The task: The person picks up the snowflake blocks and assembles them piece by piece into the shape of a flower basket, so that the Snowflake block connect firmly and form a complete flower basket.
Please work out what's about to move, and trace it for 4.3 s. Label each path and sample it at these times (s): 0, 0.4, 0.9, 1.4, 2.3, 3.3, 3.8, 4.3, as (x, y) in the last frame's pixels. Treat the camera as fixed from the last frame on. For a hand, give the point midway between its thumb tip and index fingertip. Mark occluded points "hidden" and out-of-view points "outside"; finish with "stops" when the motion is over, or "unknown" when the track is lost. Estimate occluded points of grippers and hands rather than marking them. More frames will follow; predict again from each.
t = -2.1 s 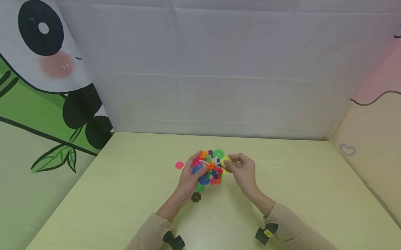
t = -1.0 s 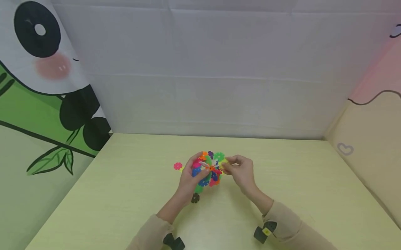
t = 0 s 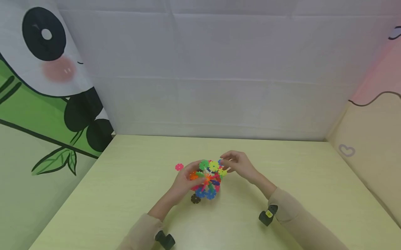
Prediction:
yellow snowflake block: (214, 166) (206, 165) (208, 165) (213, 160) (214, 158) (214, 162) (210, 167) (207, 171)
yellow snowflake block: (222, 172) (222, 170) (223, 169) (227, 162) (223, 164) (220, 169) (218, 169) (214, 171)
left hand: (200, 169) (192, 168) (195, 168) (198, 164) (202, 163) (203, 168) (201, 168) (202, 173)
right hand: (215, 161) (215, 171) (216, 170) (220, 159) (218, 161) (213, 164) (214, 166) (210, 169)

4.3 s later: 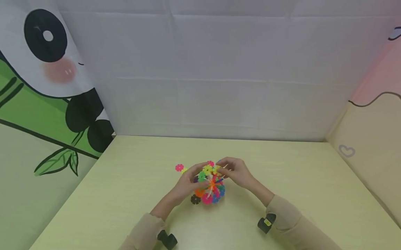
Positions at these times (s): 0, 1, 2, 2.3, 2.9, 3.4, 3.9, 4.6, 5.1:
multicolored snowflake block basket: (210, 185) hidden (210, 176) (210, 176) (208, 178) (210, 179) (209, 182) (210, 175) (211, 175)
yellow snowflake block: (208, 169) hidden (205, 162) (205, 161) (203, 164) (205, 167) (205, 169) (204, 162) (204, 162)
yellow snowflake block: (216, 169) hidden (215, 162) (216, 162) (213, 163) (214, 164) (214, 166) (213, 159) (213, 159)
right hand: (211, 167) (215, 164) (220, 164) (219, 165) (216, 165) (217, 166) (216, 168) (218, 162) (218, 162)

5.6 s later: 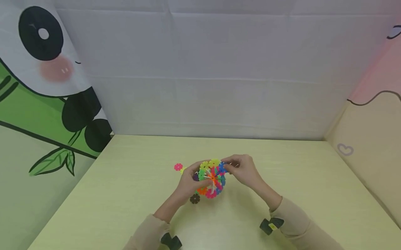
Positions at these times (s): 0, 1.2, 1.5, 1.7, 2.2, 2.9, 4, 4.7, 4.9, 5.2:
multicolored snowflake block basket: (211, 179) (214, 179) (215, 182) (214, 184) (203, 183) (197, 183) (207, 179) (208, 184) stops
yellow snowflake block: (204, 166) (206, 170) (205, 178) (204, 179) (192, 177) (186, 177) (195, 174) (198, 179) stops
yellow snowflake block: (214, 163) (214, 164) (210, 169) (209, 171) (195, 170) (189, 170) (198, 167) (200, 173) stops
blue snowflake block: (222, 167) (222, 165) (219, 168) (218, 169) (205, 167) (199, 167) (209, 163) (208, 169) stops
pink snowflake block: (221, 174) (221, 174) (221, 174) (221, 174) (221, 174) (222, 174) (219, 165) (218, 169) stops
left hand: (206, 170) (206, 167) (209, 172) (207, 172) (194, 172) (188, 172) (197, 169) (202, 173) stops
right hand: (217, 164) (218, 163) (215, 165) (213, 166) (215, 164) (216, 174) (212, 164) (211, 168) stops

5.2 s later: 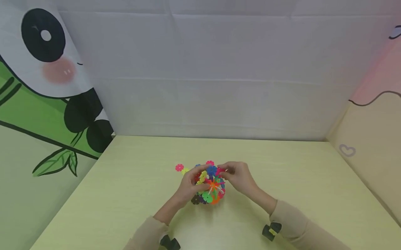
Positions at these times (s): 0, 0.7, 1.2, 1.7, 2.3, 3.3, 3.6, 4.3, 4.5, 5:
multicolored snowflake block basket: (211, 185) (208, 182) (193, 175) (195, 176) (203, 173) (209, 172) (208, 173) (208, 171) (210, 173) (209, 181)
yellow snowflake block: (204, 176) (199, 172) (183, 168) (185, 169) (193, 167) (199, 167) (199, 168) (200, 168) hidden hidden
blue snowflake block: (212, 171) (206, 168) (189, 162) (191, 163) (199, 160) (205, 160) (205, 161) (204, 159) (205, 164) (202, 173)
pink snowflake block: (220, 172) (215, 168) (199, 161) (201, 162) (209, 158) (215, 158) (213, 159) (213, 156) (213, 159) (208, 166)
light green snowflake block: (218, 181) (218, 181) (218, 181) (219, 179) (221, 165) (223, 163) (222, 163) (221, 161) (221, 161) (216, 166)
left hand: (205, 174) (200, 171) (186, 167) (188, 167) (196, 165) (203, 166) (202, 165) (202, 164) (200, 164) (201, 170)
right hand: (213, 171) (209, 167) (211, 174) (213, 179) (217, 163) (219, 162) (218, 163) (217, 161) (217, 161) (212, 164)

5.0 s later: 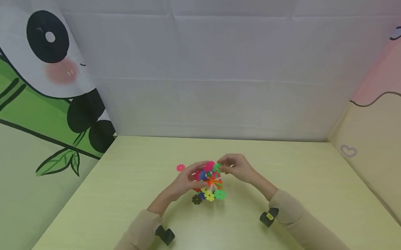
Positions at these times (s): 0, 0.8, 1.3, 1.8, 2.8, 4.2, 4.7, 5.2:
multicolored snowflake block basket: (210, 182) (190, 176) (197, 176) (208, 176) (209, 178) (196, 177) (192, 177) (196, 177)
blue snowflake block: (203, 174) (181, 170) (188, 170) (200, 170) (201, 172) hidden hidden hidden
pink snowflake block: (209, 167) (187, 162) (195, 162) (205, 162) (206, 164) (186, 168) stops
light green snowflake block: (217, 167) (197, 161) (204, 162) (215, 161) (214, 162) (193, 162) stops
orange snowflake block: hidden (215, 181) (221, 175) (225, 167) (222, 166) (203, 164) (200, 164) (203, 163)
left hand: (202, 172) (181, 166) (188, 165) (199, 165) (202, 167) (186, 167) (182, 167) (186, 166)
right hand: (213, 166) (208, 182) (215, 174) (220, 166) (216, 167) (215, 166) (212, 174) (215, 174)

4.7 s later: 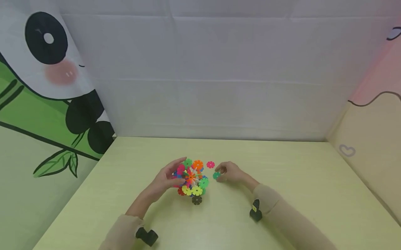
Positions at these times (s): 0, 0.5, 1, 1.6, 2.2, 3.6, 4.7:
multicolored snowflake block basket: (190, 178) (194, 178) (204, 173) (207, 175) (207, 174) (205, 179) (204, 177)
pink snowflake block: (181, 169) (184, 169) (193, 165) (196, 167) (196, 167) (195, 172) (192, 170)
light green snowflake block: (188, 163) (191, 162) (200, 158) (202, 160) (203, 159) (201, 164) (198, 163)
orange snowflake block: (198, 165) (201, 164) (210, 159) (212, 161) (213, 160) (211, 165) (208, 163)
teal green snowflake block: (217, 176) (220, 178) (220, 166) (220, 166) (218, 166) (217, 171) (219, 168)
left hand: (181, 168) (184, 167) (192, 163) (196, 164) (197, 165) (196, 169) (192, 168)
right hand: (211, 175) (214, 175) (214, 164) (214, 164) (214, 164) (212, 169) (214, 166)

